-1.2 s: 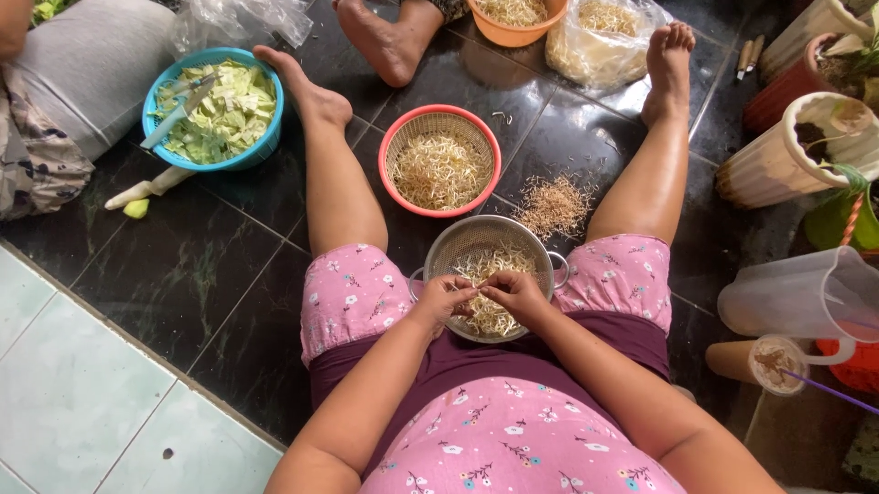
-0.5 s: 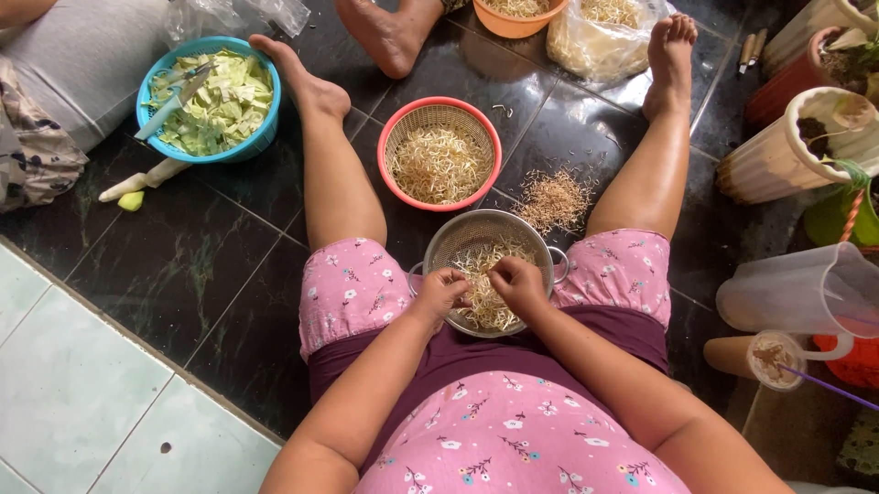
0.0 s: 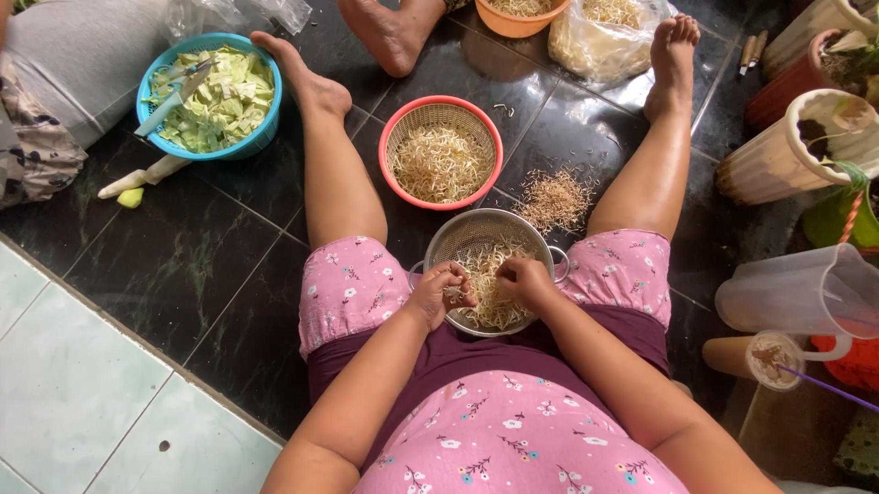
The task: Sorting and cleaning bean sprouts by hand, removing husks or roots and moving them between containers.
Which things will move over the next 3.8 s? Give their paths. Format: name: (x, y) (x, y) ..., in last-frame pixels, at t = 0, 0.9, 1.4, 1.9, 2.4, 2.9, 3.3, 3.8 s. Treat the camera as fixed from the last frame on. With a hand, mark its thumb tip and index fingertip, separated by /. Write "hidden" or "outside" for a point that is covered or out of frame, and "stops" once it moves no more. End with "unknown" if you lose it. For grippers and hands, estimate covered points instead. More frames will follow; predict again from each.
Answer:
small bunch of bean sprouts: (455, 292) (453, 288) (462, 292) (487, 280) (484, 284) (459, 285) stops
left hand: (459, 277)/(462, 275) (459, 271)/(462, 270) (473, 282)/(473, 280) (489, 269)/(486, 267) (493, 289)/(491, 281) (460, 268)/(463, 267) stops
right hand: (499, 283)/(498, 278) (482, 278)/(485, 272) (503, 263)/(505, 264) (502, 269)/(501, 268) (491, 283)/(492, 282) (550, 210)/(550, 204) (530, 228)/(533, 220) (499, 263)/(504, 257)

